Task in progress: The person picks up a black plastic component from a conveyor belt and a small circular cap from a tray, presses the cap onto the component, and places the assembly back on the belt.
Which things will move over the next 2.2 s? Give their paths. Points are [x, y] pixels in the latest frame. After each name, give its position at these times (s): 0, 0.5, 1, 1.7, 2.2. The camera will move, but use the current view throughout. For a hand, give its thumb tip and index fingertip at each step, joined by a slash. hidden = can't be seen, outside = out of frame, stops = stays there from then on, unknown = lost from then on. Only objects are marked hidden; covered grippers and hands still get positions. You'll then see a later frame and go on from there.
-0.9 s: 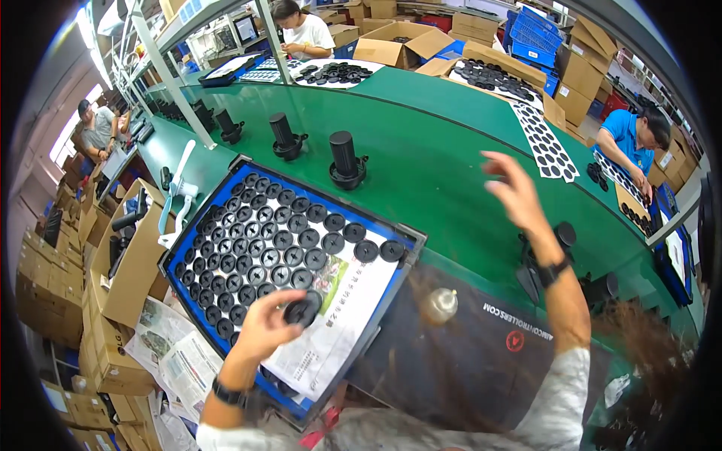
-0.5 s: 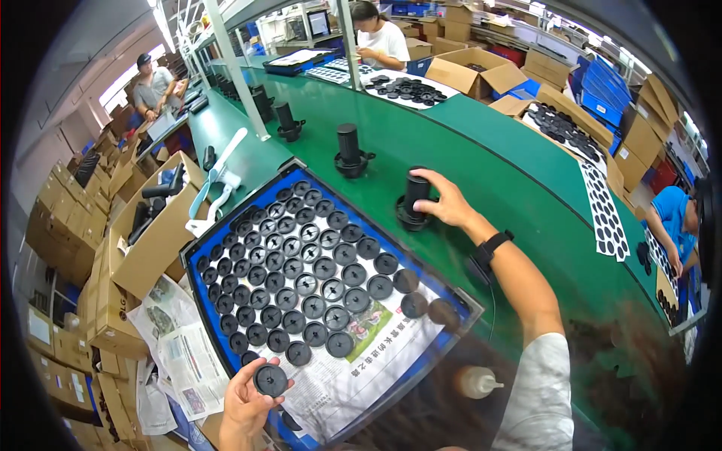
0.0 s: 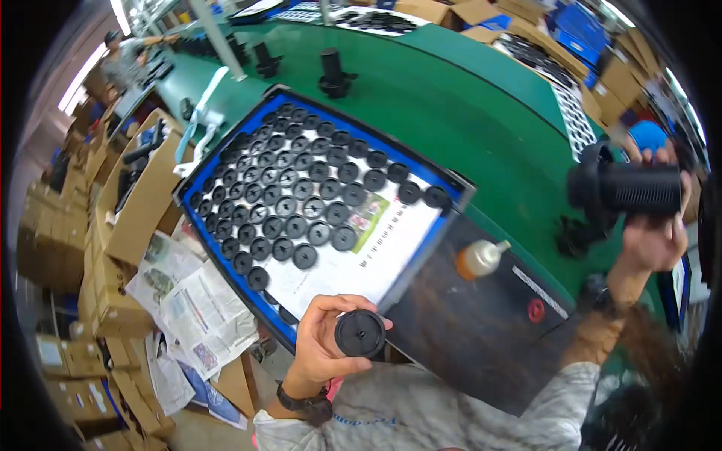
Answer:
black cylindrical plastic component with flange: [618, 187] [535, 375] [540, 375] [545, 369] [565, 239]
small black circular cap: [360, 334] [463, 387] [473, 375] hidden hidden
left hand: [368, 365]/[354, 300] [463, 410]/[467, 372] [471, 397]/[481, 360] [452, 382]/[455, 328] [267, 412]/[301, 379]
right hand: [682, 210]/[678, 162] [585, 344]/[583, 322] [591, 353]/[591, 331] [588, 366]/[572, 341] [599, 229]/[588, 212]

